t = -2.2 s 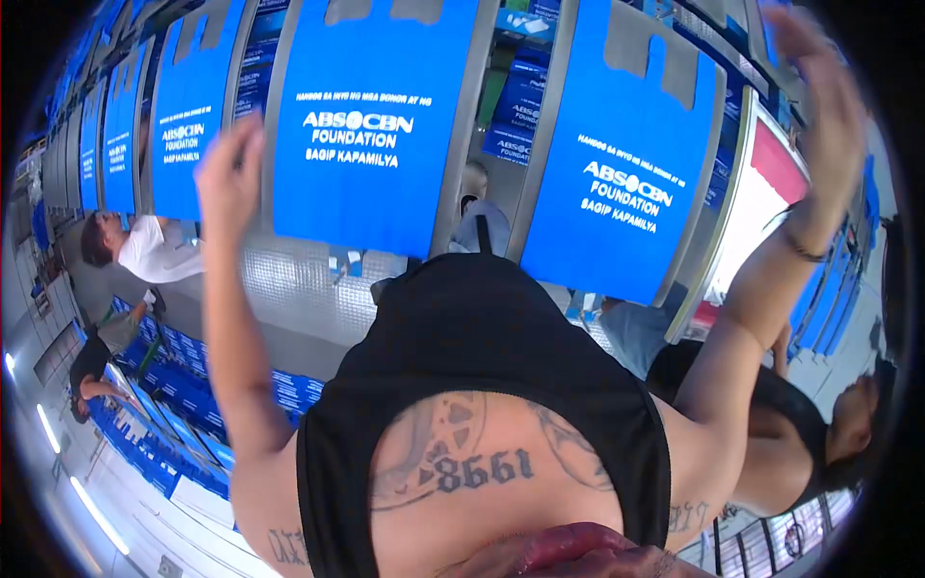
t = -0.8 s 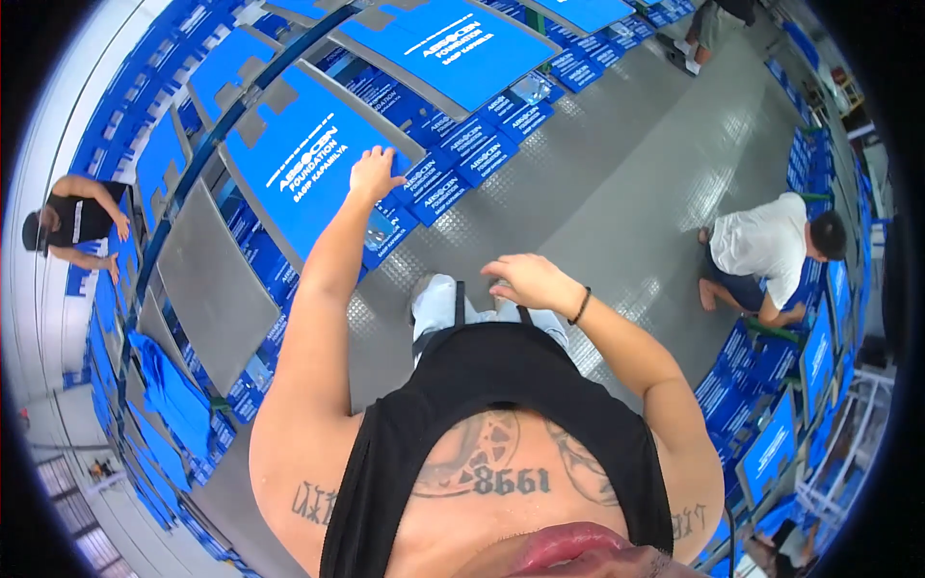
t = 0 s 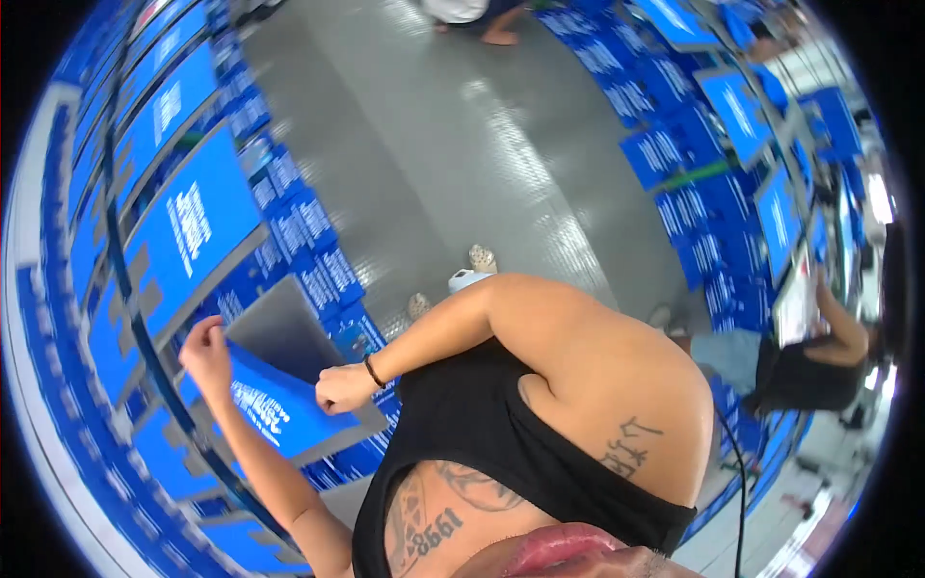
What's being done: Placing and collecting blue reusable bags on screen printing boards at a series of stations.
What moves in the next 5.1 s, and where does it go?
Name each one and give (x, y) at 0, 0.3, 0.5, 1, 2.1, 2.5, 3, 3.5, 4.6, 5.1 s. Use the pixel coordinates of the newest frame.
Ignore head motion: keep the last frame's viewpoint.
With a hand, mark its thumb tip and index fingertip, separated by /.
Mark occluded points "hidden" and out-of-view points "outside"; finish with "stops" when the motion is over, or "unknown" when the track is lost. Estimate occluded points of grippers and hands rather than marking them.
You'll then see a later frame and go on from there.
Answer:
blue printed reusable bag: (275, 405) (351, 248) (507, 144) (674, 48) (819, 64) (814, 47) stops
blue printed reusable bag: (185, 231) (185, 231) (185, 231) (185, 231) (185, 231) (185, 231) (185, 231) (185, 231) (185, 228) (212, 128)
left hand: (217, 319)/(220, 313) (314, 116)/(319, 101) (494, 23)/(500, 14) outside unknown
right hand: (335, 407)/(338, 406) (468, 226)/(457, 191) (610, 153)/(609, 147) (735, 87)/(733, 86) unknown

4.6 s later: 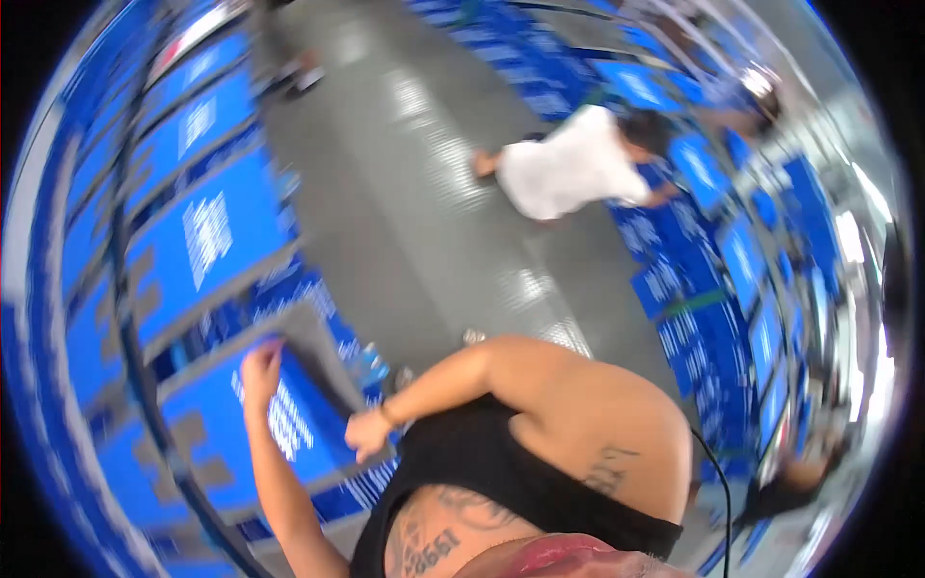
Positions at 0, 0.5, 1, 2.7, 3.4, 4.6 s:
blue printed reusable bag: (275, 412) (513, 357) (721, 240) (763, 150) stops
left hand: (278, 351)/(281, 343) (322, 199)/(329, 196) (679, 175)/(677, 166) (801, 102)/(797, 89) (710, 137)/(707, 132) (320, 241)/(302, 238)
right hand: (363, 459)/(362, 446) (472, 331)/(462, 306) (700, 271)/(695, 267) (816, 137)/(816, 138) (713, 193)/(711, 188) (393, 242)/(372, 243)

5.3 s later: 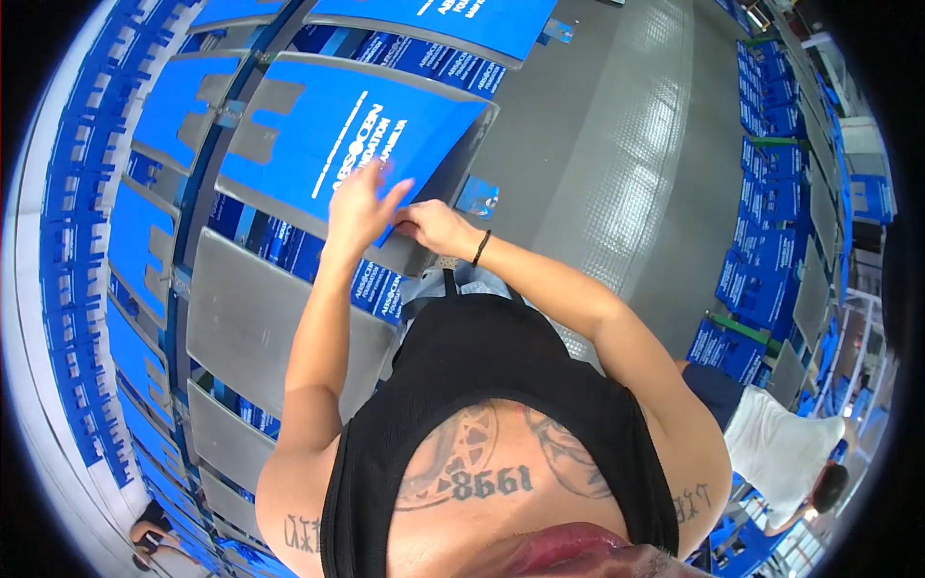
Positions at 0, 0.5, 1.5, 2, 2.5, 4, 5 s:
blue printed reusable bag: (361, 144) (486, 92) (836, 304) (862, 372) (869, 325) stops
blue printed reusable bag: (448, 17) (448, 17) (448, 17) (448, 17) (448, 17) (448, 17) (330, 14)
left hand: (420, 196)/(408, 175) (568, 14)/(579, 22) (877, 305)/(876, 302) unknown
right hand: (403, 228)/(396, 223) (581, 167)/(577, 162) (851, 372)/(851, 372) unknown

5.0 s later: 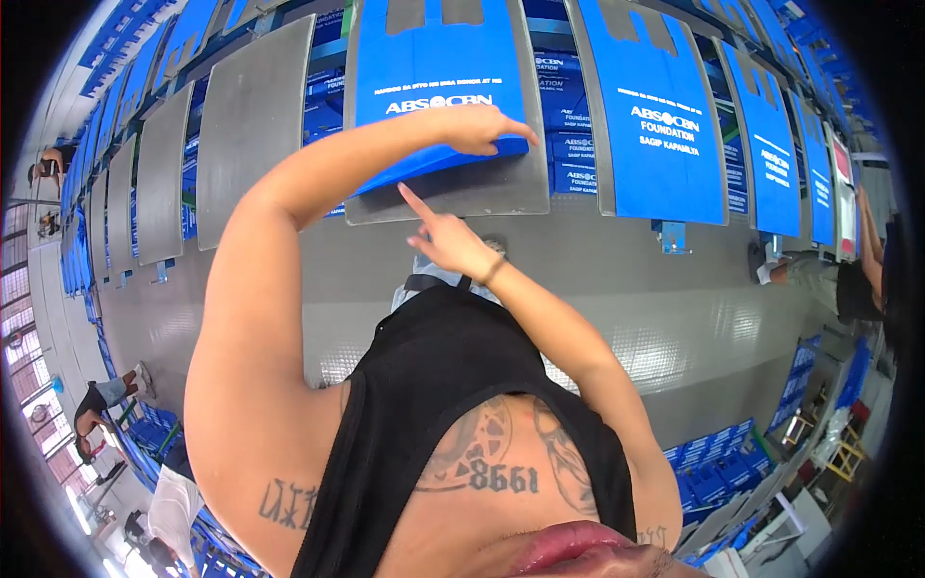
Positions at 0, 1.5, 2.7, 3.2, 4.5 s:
blue printed reusable bag: (434, 94) (617, 550) outside stops
left hand: (493, 153)/(536, 149) outside outside (650, 453)/(654, 447) (681, 150)/(699, 138)
right hand: (415, 241)/(404, 198) outside outside (564, 565)/(567, 564) (718, 290)/(721, 278)

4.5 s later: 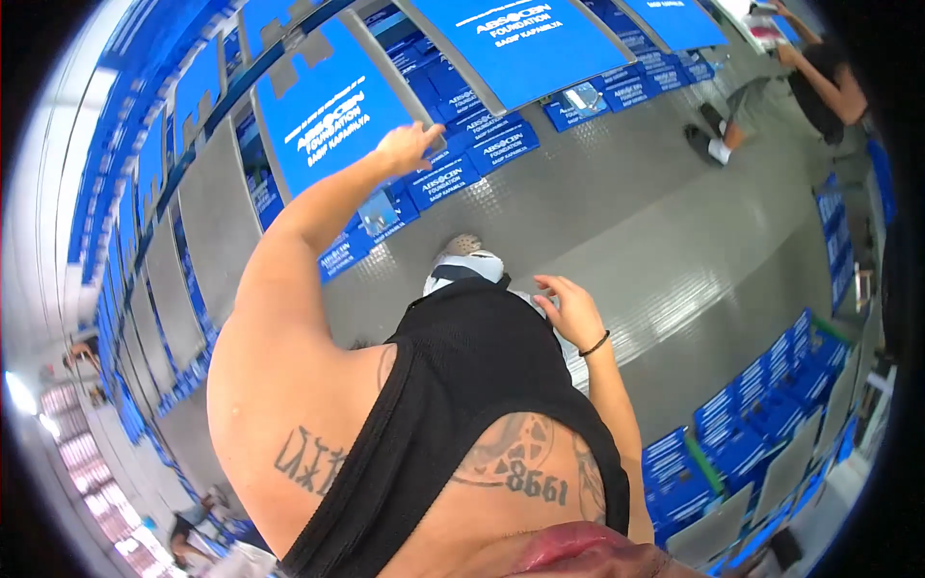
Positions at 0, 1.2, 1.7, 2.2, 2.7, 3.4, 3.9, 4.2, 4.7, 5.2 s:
blue printed reusable bag: (330, 127) (367, 111) (693, 395) outside outside outside outside stops
left hand: (427, 164)/(442, 131) (467, 56)/(473, 53) (782, 403)/(790, 409) outside unknown
right hand: (537, 299)/(538, 279) (379, 191)/(388, 191) (648, 465)/(654, 464) outside outside outside outside outside outside (661, 518)/(666, 513)

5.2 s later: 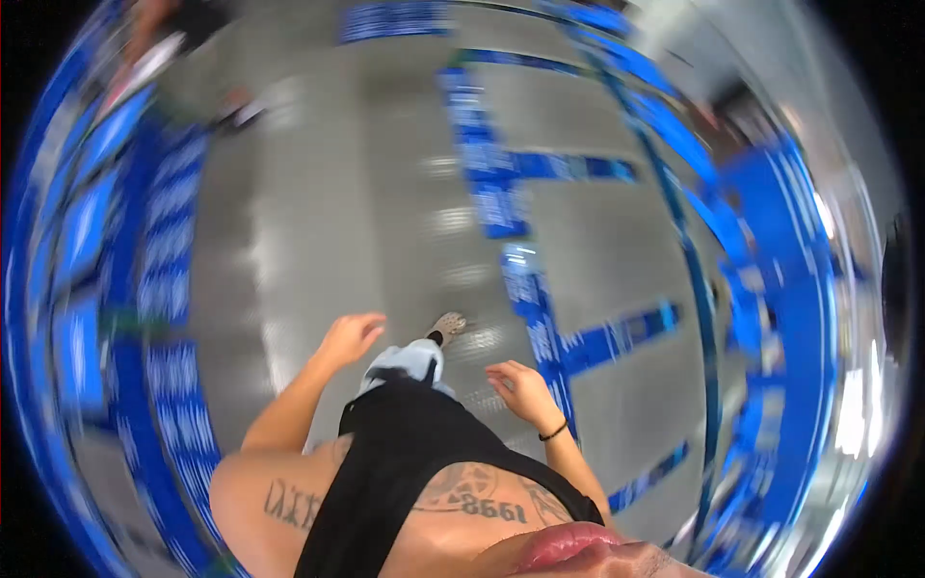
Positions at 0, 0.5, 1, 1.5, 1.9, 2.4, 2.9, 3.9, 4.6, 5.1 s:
blue printed reusable bag: (81, 354) (81, 354) (81, 354) (47, 351) (36, 360) (52, 381) (38, 347) (397, 189) (656, 131) (719, 121)
left hand: (378, 322)/(380, 313) (212, 382)/(211, 374) (113, 334)/(101, 317) (80, 339)/(84, 335) (68, 339)/(71, 338) (88, 337)/(90, 335) (58, 288)/(58, 292) (433, 74)/(445, 66) (693, 6)/(695, 7) (757, 29)/(754, 29)
right hand: (492, 381)/(490, 371) (282, 404)/(278, 393) (189, 354)/(189, 349) (108, 381)/(96, 371) (110, 422)/(99, 412) (116, 421)/(110, 411) (93, 372)/(90, 361) (519, 233)/(520, 230) (771, 117)/(773, 113) (791, 102)/(799, 103)

